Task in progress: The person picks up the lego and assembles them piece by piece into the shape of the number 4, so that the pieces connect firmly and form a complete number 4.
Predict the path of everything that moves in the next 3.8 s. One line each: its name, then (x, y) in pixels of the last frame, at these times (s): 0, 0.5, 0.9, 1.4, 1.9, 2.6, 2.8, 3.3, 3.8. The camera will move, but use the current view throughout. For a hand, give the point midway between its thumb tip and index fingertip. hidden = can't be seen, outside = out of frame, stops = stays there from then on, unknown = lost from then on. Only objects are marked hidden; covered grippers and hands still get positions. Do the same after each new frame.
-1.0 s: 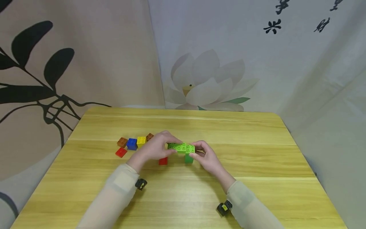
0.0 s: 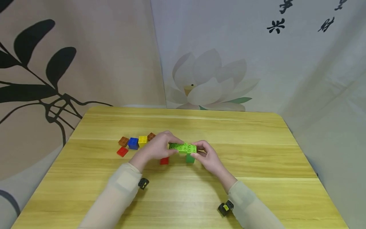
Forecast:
left hand: (178, 148) (178, 148) (178, 148) (178, 148) (172, 144) (162, 149) (162, 153) (162, 159) (162, 160)

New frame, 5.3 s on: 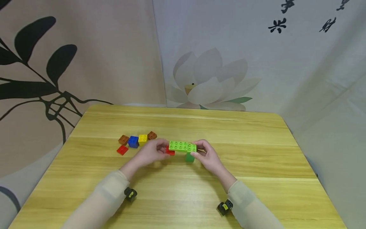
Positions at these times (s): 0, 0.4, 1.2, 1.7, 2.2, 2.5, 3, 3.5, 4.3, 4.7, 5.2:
left hand: (167, 151) (170, 149) (173, 145) (172, 145) (170, 144) (165, 146) (153, 150) (135, 145) (119, 147) (120, 149) (122, 150)

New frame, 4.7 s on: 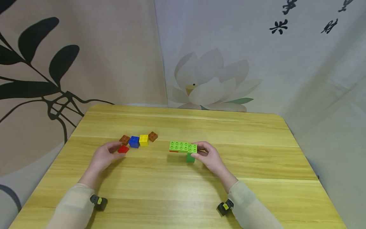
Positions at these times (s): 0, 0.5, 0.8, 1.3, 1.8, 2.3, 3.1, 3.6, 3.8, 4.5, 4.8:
red square lego piece: (124, 149) (124, 150) (124, 151) (126, 152) (131, 154) (145, 147) (173, 142) (188, 144) (191, 144) (194, 147) (193, 147)
left hand: (121, 149) (123, 150) (123, 152) (125, 152) (130, 153) (143, 148) (171, 143) (186, 145) (189, 145) (191, 148) (191, 147)

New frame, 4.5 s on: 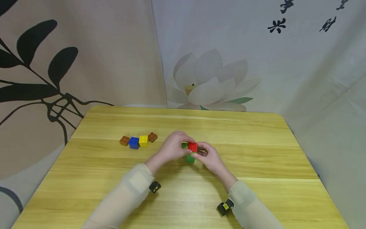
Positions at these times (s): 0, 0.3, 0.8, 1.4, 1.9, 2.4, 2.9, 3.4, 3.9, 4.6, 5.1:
left hand: (190, 148) (190, 148) (190, 148) (190, 148) (190, 148) (190, 149) (190, 150) (190, 149) (190, 147) (170, 137) (145, 130)

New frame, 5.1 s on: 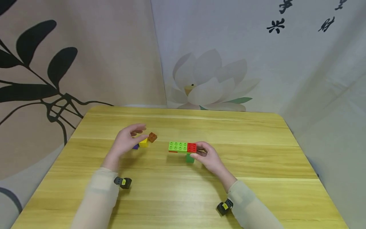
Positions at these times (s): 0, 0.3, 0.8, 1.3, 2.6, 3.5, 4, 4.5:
blue lego brick: (136, 146) (136, 146) (136, 146) (134, 142) (144, 137) (179, 134) (191, 138) (193, 141)
left hand: (144, 130) (135, 132) (133, 139) (133, 141) (141, 134) (177, 132) (188, 136) (191, 140)

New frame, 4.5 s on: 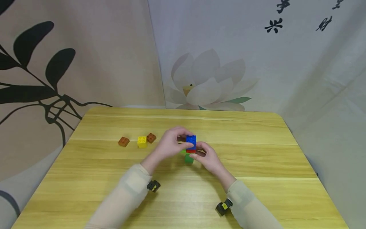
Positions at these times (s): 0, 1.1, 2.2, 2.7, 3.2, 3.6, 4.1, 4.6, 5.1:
left hand: (190, 140) (191, 143) (191, 143) (191, 143) (190, 144) (190, 143) (186, 139) (165, 134) (145, 133)

